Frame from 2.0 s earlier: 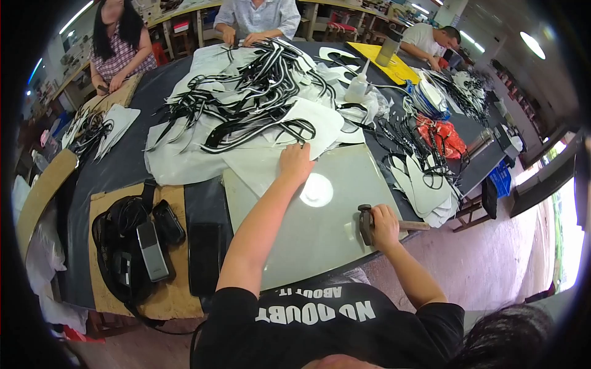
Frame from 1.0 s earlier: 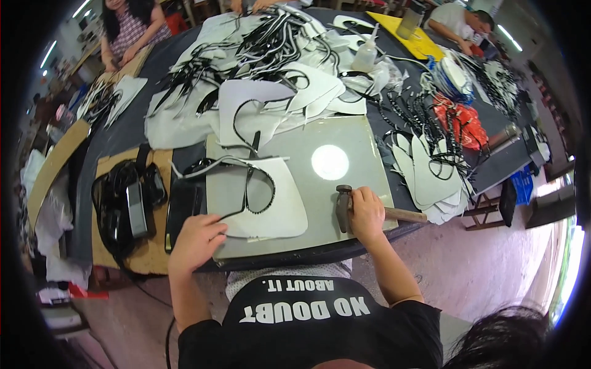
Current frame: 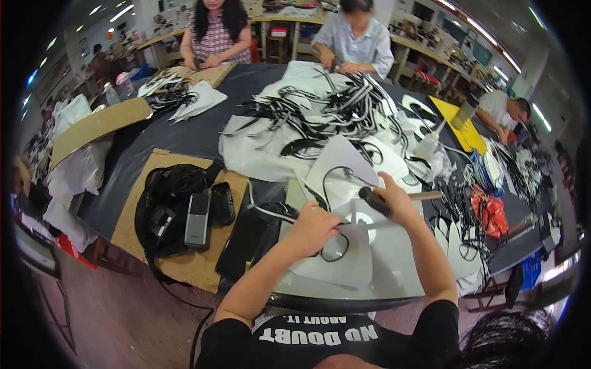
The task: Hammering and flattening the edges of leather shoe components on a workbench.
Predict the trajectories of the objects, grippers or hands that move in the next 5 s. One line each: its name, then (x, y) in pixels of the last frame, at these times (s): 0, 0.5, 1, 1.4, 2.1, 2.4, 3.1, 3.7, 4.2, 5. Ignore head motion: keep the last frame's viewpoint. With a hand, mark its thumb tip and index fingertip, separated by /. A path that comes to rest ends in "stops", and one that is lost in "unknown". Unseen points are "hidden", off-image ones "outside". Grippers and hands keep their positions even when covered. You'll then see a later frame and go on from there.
wooden-handled hammer: (399, 197) (378, 168) (432, 201) (423, 193) (420, 266) (406, 281) (410, 260) (404, 268) (409, 272) (400, 269)
white leather shoe upper with black-edged straps: (353, 258) (326, 265) (308, 222) (312, 280) (357, 293) stops
white leather shoe upper with black-edged straps: (340, 157) (346, 182) (380, 184) (401, 140) (394, 168) stops
left hand: (337, 232)/(334, 226) (310, 269)/(310, 258) (277, 214)/(284, 206) (282, 258)/(290, 257) (355, 260)/(357, 253) (350, 258)/(351, 251) (347, 263)/(349, 258) (347, 258)/(349, 254) (342, 265)/(339, 261) (337, 265)/(344, 260)
right hand: (378, 203)/(375, 196) (359, 160)/(357, 157) (428, 169)/(428, 165) (433, 149)/(431, 147) (389, 262)/(392, 255) (379, 270)/(383, 265) (380, 250)/(381, 245) (375, 258)/(376, 253) (395, 274)/(397, 269) (376, 260)/(377, 255)

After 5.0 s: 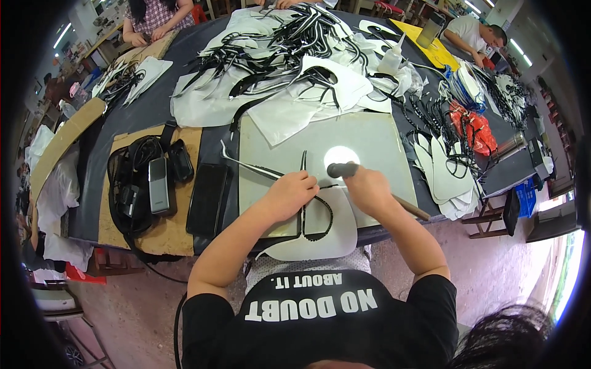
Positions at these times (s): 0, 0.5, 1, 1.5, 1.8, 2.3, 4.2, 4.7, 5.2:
wooden-handled hammer: (380, 192) (379, 189) (374, 194) (372, 190) (371, 190) (369, 192) (363, 192) (361, 185) (359, 191)
left hand: (308, 197)/(315, 190) (305, 193)/(307, 189) (306, 193)/(308, 188) (301, 193)/(302, 190) (301, 192)/(303, 188) (298, 190)/(299, 187) (294, 188)/(297, 183) (288, 187)/(291, 180) (293, 188)/(297, 179)
right hand: (351, 185)/(351, 179) (345, 186)/(343, 179) (343, 184)/(340, 176) (341, 183)/(338, 174) (339, 188)/(333, 180) (332, 191)/(327, 182) (328, 190)/(329, 182) (320, 187)/(320, 181) (325, 189)/(325, 183)

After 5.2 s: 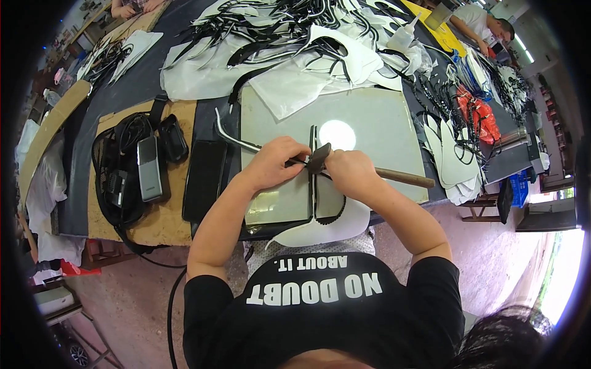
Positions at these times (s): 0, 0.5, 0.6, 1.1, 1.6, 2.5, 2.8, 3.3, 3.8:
wooden-handled hammer: (371, 172) (370, 173) (370, 171) (369, 167) (371, 166) (371, 160) (366, 167) (372, 159) (366, 162)
left hand: (300, 167)/(305, 157) (300, 166)/(305, 152) (300, 166)/(304, 153) (297, 166)/(301, 151) (297, 165)/(304, 146) (294, 164)/(303, 141) (294, 165)/(300, 141) stops
right hand: (334, 168)/(334, 162) (338, 170)/(338, 164) (335, 168)/(336, 162) (326, 165)/(327, 158) (335, 163)/(334, 156) (332, 160)/(330, 153) (323, 163)/(325, 157) (329, 160)/(329, 151) (324, 158)/(325, 151)

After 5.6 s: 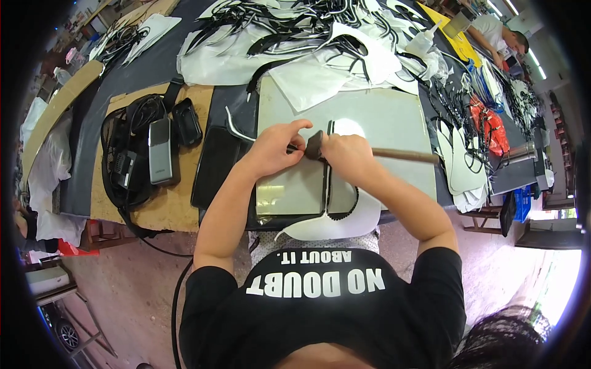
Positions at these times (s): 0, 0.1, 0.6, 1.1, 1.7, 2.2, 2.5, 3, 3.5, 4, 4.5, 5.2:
wooden-handled hammer: (372, 152) (380, 145) (371, 157) (371, 152) (367, 156) (364, 150) (362, 162) (361, 164) (365, 152) (358, 151) (358, 152) (358, 136)
left hand: (299, 151)/(309, 127) (298, 154)/(309, 129) (292, 152)/(301, 134) (294, 152)/(300, 131) (289, 151)/(298, 126) (288, 152)/(296, 125) (287, 155)/(298, 132) (283, 153)/(295, 135) (283, 149)/(294, 126) (283, 152)/(295, 123) (277, 153)/(283, 125) (277, 149)/(283, 126)
right hand: (329, 149)/(331, 144) (333, 142)/(334, 137) (329, 151)/(330, 145) (325, 147)/(323, 139) (328, 153)/(327, 146) (319, 149)/(319, 141) (318, 155)/(320, 148) (321, 159)/(321, 151) (325, 148)/(326, 140) (316, 151)/(316, 144) (319, 151)/(317, 141) (315, 141)/(313, 133)

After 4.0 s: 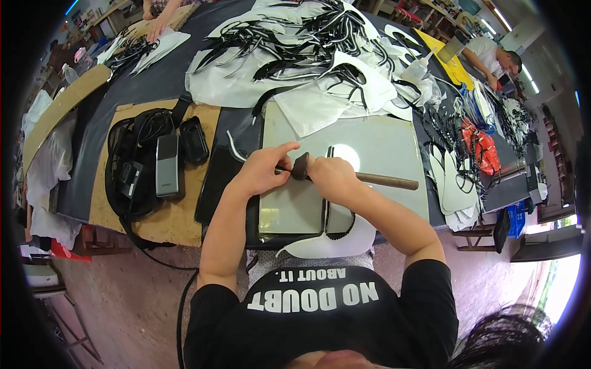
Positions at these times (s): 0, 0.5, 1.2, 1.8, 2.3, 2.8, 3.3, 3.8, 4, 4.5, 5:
wooden-handled hammer: (356, 176) (355, 177) (356, 162) (348, 169) (347, 170) (345, 164) (343, 163) (340, 157) (338, 165) (337, 151) (335, 166)
left hand: (286, 175)/(298, 148) (280, 176)/(287, 150) (281, 172)/(287, 150) (278, 172)/(285, 147) (273, 170)/(281, 149) (274, 170)/(280, 150) (267, 169)/(275, 147) (269, 170)/(275, 145) (264, 168)/(270, 145) stops
right hand: (317, 175)/(317, 169) (319, 175)/(318, 166) (316, 166)/(314, 158) (307, 167)/(307, 161) (312, 170)/(310, 163) (305, 165)/(304, 159) (306, 163)/(305, 157) (300, 161)/(298, 155) (297, 164)/(297, 158) (295, 151)/(295, 145) (292, 161)/(295, 156)

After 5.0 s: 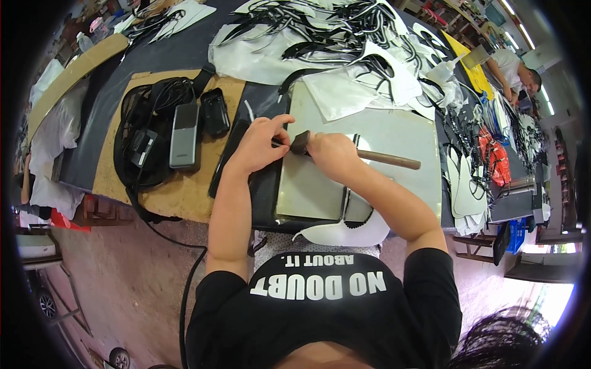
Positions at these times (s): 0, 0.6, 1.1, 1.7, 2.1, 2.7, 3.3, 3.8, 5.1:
wooden-handled hammer: (356, 154) (404, 196) (441, 179) (405, 198) (401, 204) (398, 203) (400, 194) (397, 197) (393, 199)
white leather shoe upper with black-edged straps: (375, 226) (373, 224) (431, 216) (431, 199) (434, 205) (434, 208) (433, 213) (433, 205) (433, 206)
left hand: (284, 148)/(293, 124) (282, 151)/(287, 132) (337, 189)/(348, 169) (339, 189)/(344, 171) (337, 186)/(343, 169) (334, 186)/(339, 167) (331, 186)/(338, 169) (328, 185)/(335, 167) (326, 188)/(332, 169)
right hand: (314, 144)/(317, 140) (384, 190)/(388, 184) (431, 180)/(434, 173) (370, 190)/(376, 183) (367, 191)/(376, 185) (369, 191)/(369, 184) (368, 186)/(369, 179) (366, 188)/(367, 180) (357, 189)/(358, 182)

